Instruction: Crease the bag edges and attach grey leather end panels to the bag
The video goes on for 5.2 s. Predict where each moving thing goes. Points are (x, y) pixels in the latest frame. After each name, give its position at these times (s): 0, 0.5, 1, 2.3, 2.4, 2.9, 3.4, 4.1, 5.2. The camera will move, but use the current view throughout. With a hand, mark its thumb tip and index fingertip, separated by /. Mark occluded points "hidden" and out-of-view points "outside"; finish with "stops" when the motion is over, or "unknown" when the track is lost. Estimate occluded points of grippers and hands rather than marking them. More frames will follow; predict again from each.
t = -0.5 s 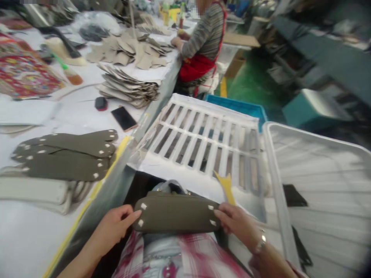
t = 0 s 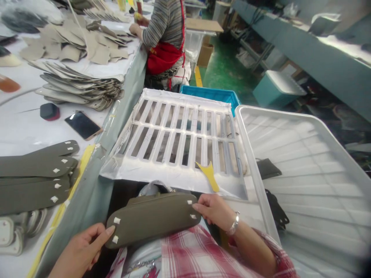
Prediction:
olive-grey leather panel with white tabs: (154, 219) (157, 219) (156, 220) (155, 217) (161, 218) (148, 223) (144, 221) (142, 223) (150, 220)
right hand: (194, 205)/(200, 211) (194, 206)/(202, 212) (196, 207)/(201, 211) (195, 207)/(201, 203) (194, 207)/(198, 196) (123, 244)/(118, 208) (122, 239)/(116, 208) (115, 232)/(117, 206) (154, 235)/(151, 201)

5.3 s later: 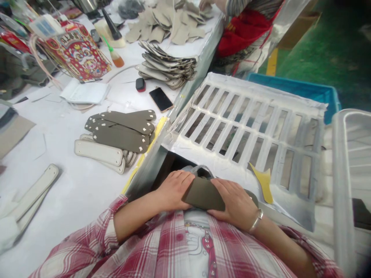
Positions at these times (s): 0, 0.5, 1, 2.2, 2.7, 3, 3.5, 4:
olive-grey leather panel with white tabs: (209, 195) (214, 196) (216, 195) (214, 202) (217, 199) (218, 199) (215, 201) (213, 198)
left hand: (191, 205)/(195, 178) (212, 209)/(207, 183) (218, 211)/(215, 180) (197, 226)/(196, 202) (243, 200)/(242, 189) (255, 198)/(257, 199) (235, 206)/(241, 188) (183, 194)/(190, 173)
right hand: (213, 209)/(212, 183) (215, 209)/(213, 183) (224, 196)/(227, 183) (228, 231)/(225, 212) (273, 208)/(258, 197) (262, 205)/(251, 194) (259, 214)/(251, 196) (244, 212)/(240, 185)

